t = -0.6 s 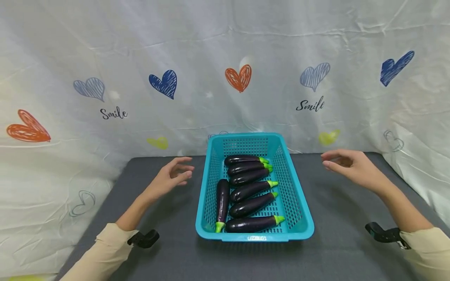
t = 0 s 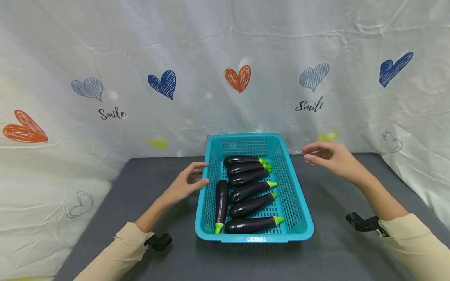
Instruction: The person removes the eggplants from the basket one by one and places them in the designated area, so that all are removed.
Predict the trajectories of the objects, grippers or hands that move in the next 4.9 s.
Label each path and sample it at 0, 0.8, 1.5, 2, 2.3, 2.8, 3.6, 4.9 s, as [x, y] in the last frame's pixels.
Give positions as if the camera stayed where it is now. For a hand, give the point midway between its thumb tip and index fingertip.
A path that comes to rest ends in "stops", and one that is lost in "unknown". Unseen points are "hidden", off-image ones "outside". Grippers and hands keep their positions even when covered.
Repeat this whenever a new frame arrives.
right hand: [303, 156] [270, 147] [241, 140] [222, 153] [219, 160] [218, 171] [215, 176] [213, 183]

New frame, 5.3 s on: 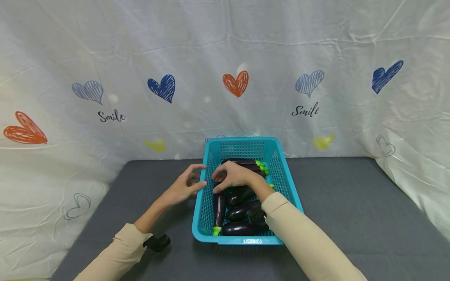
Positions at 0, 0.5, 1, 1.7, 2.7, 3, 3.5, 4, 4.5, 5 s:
dark purple eggplant: [219, 206] [219, 205] [218, 204] [217, 204] [234, 172] [244, 172] [260, 171] [274, 169] [296, 160] [308, 161]
right hand: [211, 185] [212, 184] [212, 183] [211, 185] [230, 152] [240, 150] [259, 149] [276, 147] [297, 139] [312, 140]

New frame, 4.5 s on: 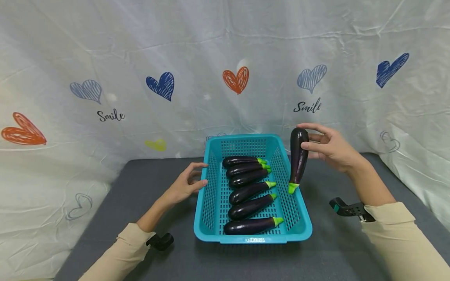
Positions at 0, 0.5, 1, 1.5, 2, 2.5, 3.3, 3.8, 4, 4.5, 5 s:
dark purple eggplant: [298, 158] [311, 158] [318, 162] [313, 169] [305, 170] [304, 172] [308, 173] stops
right hand: [299, 136] [315, 137] [320, 142] [312, 152] [305, 155] [304, 158] [308, 159] [315, 151] [311, 147] [297, 141] [279, 137]

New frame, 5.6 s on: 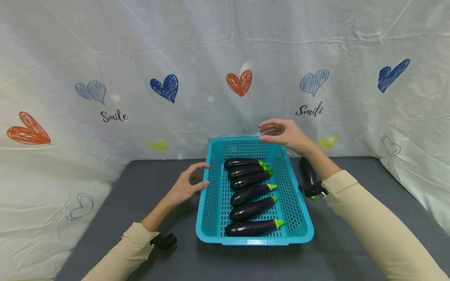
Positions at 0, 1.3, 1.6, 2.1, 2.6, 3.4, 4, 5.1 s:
dark purple eggplant: [244, 162] [244, 162] [244, 162] [240, 162] [240, 161] [240, 161] [240, 161] [238, 153]
right hand: [260, 134] [228, 151] [227, 156] [227, 161] [226, 162] [225, 163] [226, 162] [224, 147]

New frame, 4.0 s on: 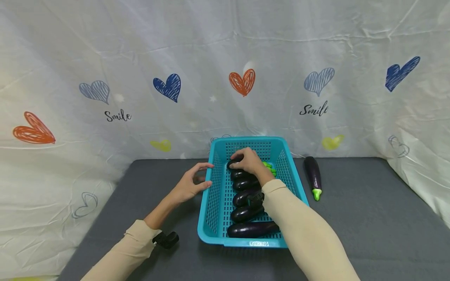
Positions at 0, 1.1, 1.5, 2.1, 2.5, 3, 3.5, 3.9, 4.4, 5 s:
dark purple eggplant: [242, 162] [240, 153] [240, 148] [240, 144] [242, 141] [247, 140] [254, 141] [254, 147] [254, 147] [264, 144]
right hand: [229, 162] [227, 147] [228, 137] [231, 129] [234, 125] [241, 118] [249, 117] [249, 123] [250, 122] [260, 127]

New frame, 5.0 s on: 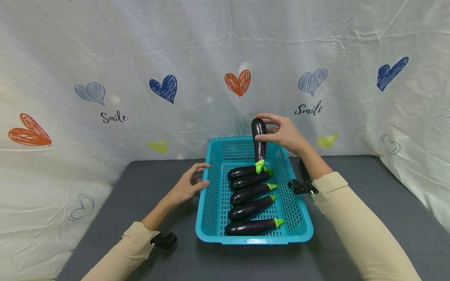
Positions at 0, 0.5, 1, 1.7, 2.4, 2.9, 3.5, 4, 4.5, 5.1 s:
dark purple eggplant: [259, 143] [275, 143] [294, 141] [315, 146] [327, 161] [328, 167] [327, 172] [324, 172] [323, 172] [319, 173]
right hand: [256, 127] [272, 129] [293, 127] [315, 132] [328, 146] [330, 154] [326, 160] [322, 160] [321, 161] [331, 151]

